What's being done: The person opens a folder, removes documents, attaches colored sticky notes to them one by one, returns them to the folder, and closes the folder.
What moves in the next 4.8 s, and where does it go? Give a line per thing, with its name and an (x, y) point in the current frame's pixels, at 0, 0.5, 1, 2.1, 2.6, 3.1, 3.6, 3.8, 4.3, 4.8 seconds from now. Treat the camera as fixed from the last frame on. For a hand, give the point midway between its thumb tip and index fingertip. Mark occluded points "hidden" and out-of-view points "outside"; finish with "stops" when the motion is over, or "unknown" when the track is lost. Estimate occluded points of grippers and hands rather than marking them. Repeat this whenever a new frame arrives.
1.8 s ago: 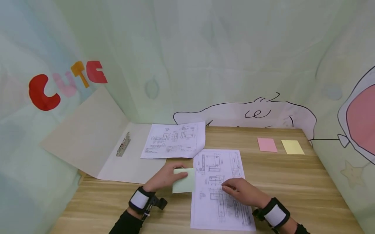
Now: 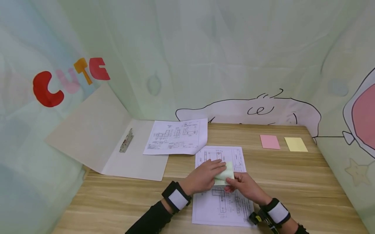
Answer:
green sticky note pad: (224, 174) (224, 176) (224, 179) (227, 177) (236, 172) (268, 165) (281, 165) stops
single green sticky note: hidden (226, 170) (227, 169) (216, 163) (201, 150) (198, 149) (195, 152) (195, 154) (200, 157) (211, 164)
left hand: (214, 171) (217, 168) (218, 166) (211, 158) (193, 148) (189, 149) (189, 151) (190, 152) (194, 155) (202, 162)
right hand: (217, 178) (216, 179) (217, 174) (222, 175) (232, 169) (264, 163) (279, 167) (282, 169) (271, 161) (222, 158)

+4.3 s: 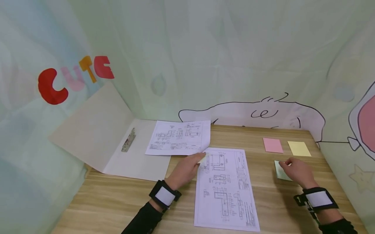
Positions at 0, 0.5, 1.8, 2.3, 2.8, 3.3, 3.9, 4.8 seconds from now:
single green sticky note: (203, 159) (214, 166) (216, 173) stops
left hand: (197, 157) (205, 164) (204, 179) (205, 181) (205, 181) (205, 181) (206, 181) (204, 172)
right hand: (274, 164) (225, 160) (211, 165) (210, 166) (206, 166) (206, 165) (212, 165) (221, 169)

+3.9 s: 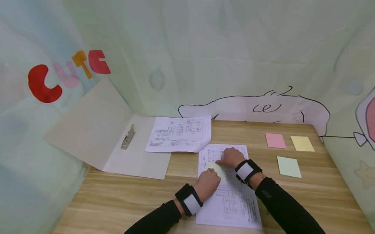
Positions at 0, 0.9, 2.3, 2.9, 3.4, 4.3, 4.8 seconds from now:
drawing sheets with pink and yellow notes: (179, 134) (179, 134) (181, 134) (198, 129) (215, 147) (226, 180) (226, 181)
left hand: (207, 178) (205, 169) (153, 132) (169, 140) (188, 154) (203, 196) (203, 208)
right hand: (213, 162) (222, 166) (234, 207) (234, 207) (235, 204) (248, 193) (237, 200)

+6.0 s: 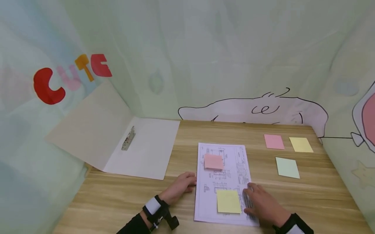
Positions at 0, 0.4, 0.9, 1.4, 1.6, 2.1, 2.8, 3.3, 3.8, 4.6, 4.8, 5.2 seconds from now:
drawing sheets with pink and yellow notes: (225, 182) (225, 181) (225, 179) (224, 178) (225, 178) (226, 176) (232, 172) (234, 172) (234, 172) (234, 170) stops
beige folder with metal clip: (120, 137) (120, 137) (120, 137) (120, 137) (120, 137) (120, 137) (120, 137) (120, 137) (119, 138) (122, 139) (124, 140) (131, 142)
left hand: (190, 175) (200, 177) (196, 170) (200, 178) (200, 177) (200, 175) (155, 160) (117, 169) (95, 172) (97, 161) (101, 164) (109, 167)
right hand: (235, 201) (235, 200) (235, 198) (239, 189) (241, 185) (238, 181) (245, 175) (246, 175) (246, 174) (247, 171) (247, 170) (250, 170)

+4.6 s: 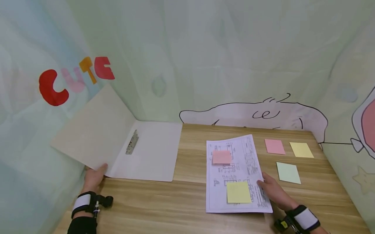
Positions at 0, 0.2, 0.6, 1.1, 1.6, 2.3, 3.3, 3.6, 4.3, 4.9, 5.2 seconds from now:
drawing sheets with pink and yellow notes: (236, 174) (236, 172) (237, 171) (240, 171) (240, 169) (238, 163) (234, 161) (234, 162) (231, 165) stops
beige folder with metal clip: (124, 141) (126, 142) (132, 145) (144, 147) (162, 149) (177, 150) (195, 153) (195, 153) (197, 153) stops
left hand: (97, 163) (102, 166) (110, 170) (123, 173) (141, 175) (161, 183) (181, 188) (181, 187) (183, 184) (187, 201) (203, 192)
right hand: (248, 175) (249, 174) (251, 174) (254, 174) (255, 173) (250, 167) (246, 165) (247, 165) (242, 166) (244, 171) (240, 172)

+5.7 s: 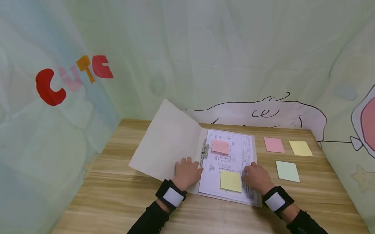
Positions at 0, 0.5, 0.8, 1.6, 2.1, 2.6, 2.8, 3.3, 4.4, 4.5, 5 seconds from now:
left hand: (192, 167) (190, 158) (201, 147) (199, 141) (197, 149) (194, 154) (193, 156) (193, 161) (193, 161) (194, 162) (200, 182)

